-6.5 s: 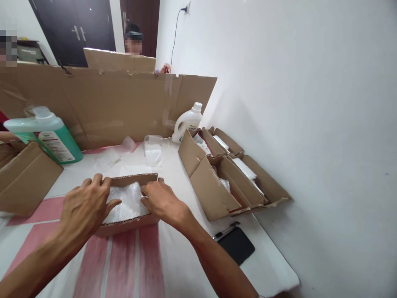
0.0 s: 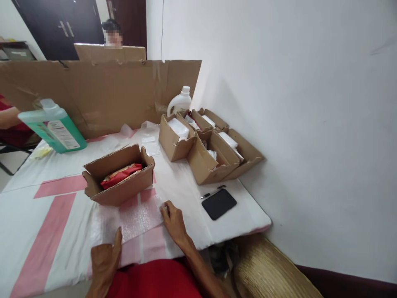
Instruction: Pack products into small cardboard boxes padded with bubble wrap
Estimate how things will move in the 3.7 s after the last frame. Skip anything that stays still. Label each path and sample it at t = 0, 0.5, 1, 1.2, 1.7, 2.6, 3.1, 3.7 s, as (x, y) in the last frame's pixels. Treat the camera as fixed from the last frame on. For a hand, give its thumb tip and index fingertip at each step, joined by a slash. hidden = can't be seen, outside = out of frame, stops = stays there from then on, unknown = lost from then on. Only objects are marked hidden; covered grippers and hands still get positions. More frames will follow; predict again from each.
clear bubble wrap sheet: (133, 219) (145, 211) (148, 213) (149, 215) (157, 212) (160, 221) (101, 159) (120, 175)
left hand: (123, 233)/(121, 237) (143, 230)/(140, 216) (136, 218)/(128, 224) (139, 226)/(134, 236) (146, 228)/(156, 220) (156, 226)/(156, 217) (103, 158)/(100, 149) (116, 167)/(116, 163)
right hand: (163, 206)/(163, 211) (171, 202)/(170, 199) (128, 248)/(133, 232) (147, 233)/(144, 231) (156, 227)/(158, 215) (163, 223)/(162, 216) (113, 155)/(116, 157) (129, 175)/(134, 174)

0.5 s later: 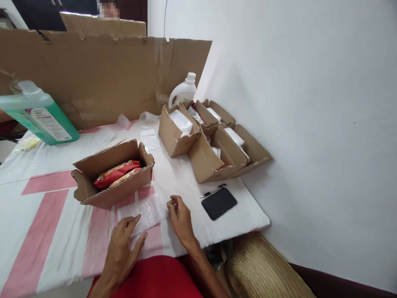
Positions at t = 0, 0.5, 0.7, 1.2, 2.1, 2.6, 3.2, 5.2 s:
small cardboard box with red packets: (115, 175) (115, 175) (115, 175) (115, 175) (115, 175) (115, 175) (115, 175) (147, 203)
clear bubble wrap sheet: (143, 213) (145, 214) (146, 218) (155, 213) (158, 225) (90, 161) (115, 176) (143, 197)
left hand: (139, 233)/(137, 218) (132, 220)/(124, 226) (135, 231)/(131, 239) (143, 230)/(154, 222) (154, 230)/(154, 220) (92, 159)/(89, 147) (110, 167)/(110, 161) (116, 198)/(112, 189)
right hand: (170, 203)/(169, 200) (124, 250)/(130, 233) (144, 235)/(141, 233) (154, 229)/(156, 216) (161, 227)/(160, 219) (105, 156)/(109, 157) (125, 174)/(131, 173) unknown

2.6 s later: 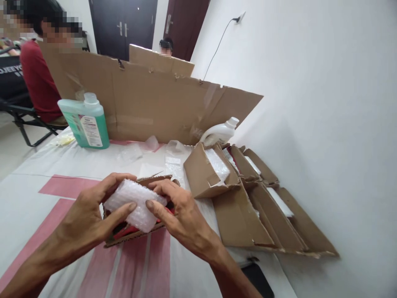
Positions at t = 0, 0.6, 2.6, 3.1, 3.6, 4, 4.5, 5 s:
small cardboard box with red packets: (141, 214) (141, 214) (169, 263) (192, 250) (214, 232) (216, 222) (246, 225) (246, 225)
folded white bubble wrap: (216, 164) (216, 164) (216, 164) (216, 164) (216, 164) (216, 164) (216, 164) (233, 156)
clear bubble wrap sheet: (135, 204) (142, 213) (167, 254) (190, 239) (216, 221) (216, 210) (267, 219) (279, 216)
left hand: (136, 201)/(133, 179) (140, 200)/(141, 192) (136, 242)/(133, 225) (171, 207)/(168, 197) (197, 184)/(197, 185) (206, 222)/(198, 210) (235, 170)/(227, 162) (239, 160)/(232, 157)
right hand: (150, 200)/(152, 201) (150, 212)/(156, 211) unknown

